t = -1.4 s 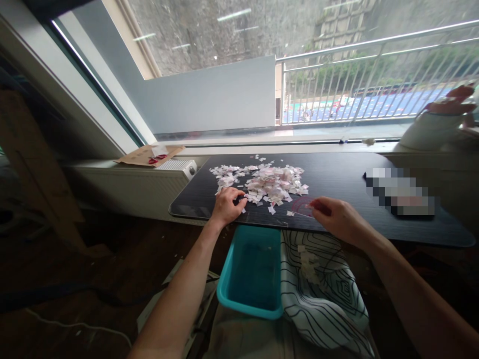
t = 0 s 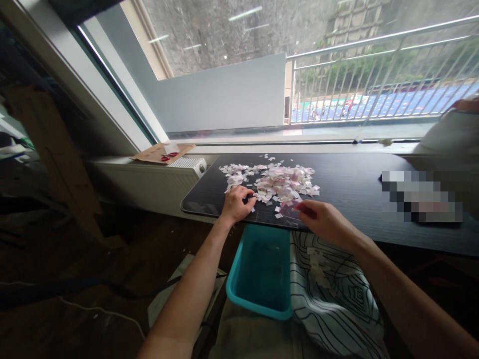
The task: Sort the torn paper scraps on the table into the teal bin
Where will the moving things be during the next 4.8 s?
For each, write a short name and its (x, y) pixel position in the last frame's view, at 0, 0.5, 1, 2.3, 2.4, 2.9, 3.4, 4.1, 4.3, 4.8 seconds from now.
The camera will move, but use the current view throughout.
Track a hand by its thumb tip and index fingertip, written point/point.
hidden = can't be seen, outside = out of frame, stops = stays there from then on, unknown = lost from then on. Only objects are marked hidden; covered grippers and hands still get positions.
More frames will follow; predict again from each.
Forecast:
pink transparent protractor: (291, 211) (289, 204) (293, 211) (301, 208) (311, 213) (323, 221) (308, 224) (281, 207) (279, 204) (282, 211)
small torn paper scrap: (278, 215) (278, 218) (282, 217) (295, 215) (300, 216) (313, 226) hidden hidden hidden hidden
right hand: (301, 213)/(297, 213) (297, 207)/(296, 209) (302, 212)/(300, 214) (311, 210)/(310, 213) (320, 214)/(317, 216) (339, 224)/(333, 224) (320, 227)/(314, 227) (291, 206)/(286, 207) (293, 209)/(287, 209) (294, 214)/(288, 214)

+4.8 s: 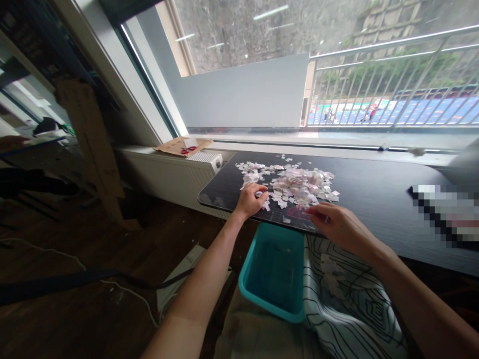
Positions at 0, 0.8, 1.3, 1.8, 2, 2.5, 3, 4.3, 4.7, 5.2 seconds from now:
pink transparent protractor: (299, 213) (329, 205) (345, 203) (327, 198) (328, 199) (333, 198) (334, 200) stops
left hand: (266, 194)/(268, 192) (263, 198)/(268, 196) (272, 194)/(273, 192) (268, 195)/(268, 188) (270, 199)/(269, 191) (299, 202)/(298, 196) (311, 206)/(314, 207) (296, 192)/(302, 191) (303, 195)/(308, 196) (292, 192)/(298, 188)
right hand: (312, 217)/(305, 216) (338, 211)/(335, 207) (352, 210)/(349, 206) (335, 206)/(331, 206) (339, 206)/(335, 204) (344, 205)/(340, 198) (344, 206)/(340, 198) (344, 205)/(341, 199) (345, 205)/(341, 198) (349, 207)/(344, 201)

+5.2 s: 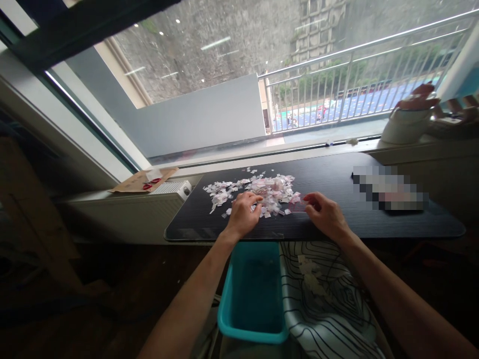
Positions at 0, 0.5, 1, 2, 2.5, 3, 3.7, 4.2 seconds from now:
pink transparent protractor: (298, 204) (305, 205) (314, 208) (304, 210) (291, 205) (304, 215) (314, 227) (285, 210)
left hand: (258, 205)/(263, 200) (222, 212)/(224, 210) (227, 212)/(229, 210) stops
right hand: (309, 206)/(305, 201) (317, 207)/(314, 202) (322, 207)/(318, 202) (315, 211)/(312, 206) (305, 208)/(301, 203) (315, 214)/(310, 209) (329, 232)/(327, 228) (295, 211)/(291, 208)

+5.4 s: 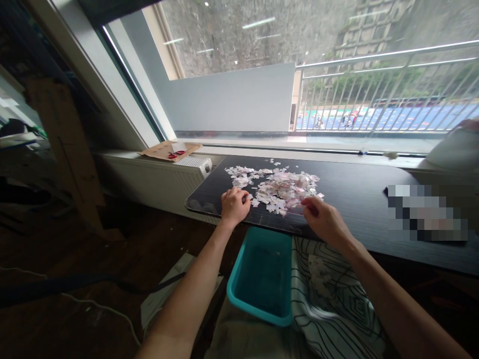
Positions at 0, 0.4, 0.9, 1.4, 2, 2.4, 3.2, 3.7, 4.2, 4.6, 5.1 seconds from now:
pink transparent protractor: (295, 203) (303, 204) (294, 207) (294, 206) (295, 204) (300, 203) (296, 206) (298, 204) (309, 213) (318, 220) (329, 226)
right hand: (308, 210)/(304, 205) (310, 208)/(307, 204) (306, 210)/(302, 206) (306, 210)/(301, 205) (307, 208)/(301, 204) (309, 207)/(304, 204) (308, 212)/(302, 208) (311, 208)/(305, 204) (324, 215)/(316, 212) (333, 219)/(325, 216) (344, 226)/(337, 223)

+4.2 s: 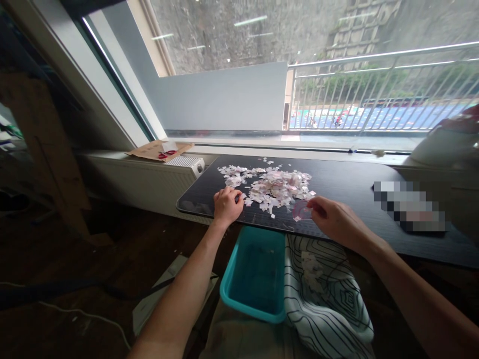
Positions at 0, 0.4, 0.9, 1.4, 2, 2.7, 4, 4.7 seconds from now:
pink transparent protractor: (301, 210) (309, 217) (320, 223) (297, 216) (282, 211) (283, 211) (303, 204) (290, 214)
right hand: (315, 212)/(308, 209) (324, 216)/(317, 213) (334, 222)/(327, 219) (312, 221)/(307, 215) (296, 215)/(290, 210) (297, 216)/(292, 211) (313, 209)/(310, 203) (300, 219)/(297, 214)

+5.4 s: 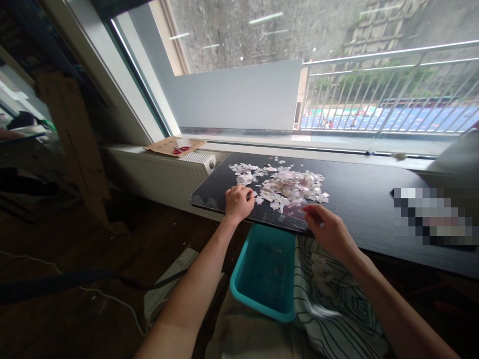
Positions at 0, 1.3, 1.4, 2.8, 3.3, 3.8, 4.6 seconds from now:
pink transparent protractor: (295, 211) (288, 224) (288, 223) (312, 202) (316, 205) (305, 208) (316, 207)
right hand: (307, 218)/(303, 214) (302, 229)/(297, 225) (302, 225)/(298, 221) (325, 203)/(320, 200) (327, 210)/(322, 206) (318, 214)/(313, 209) (329, 210)/(325, 205)

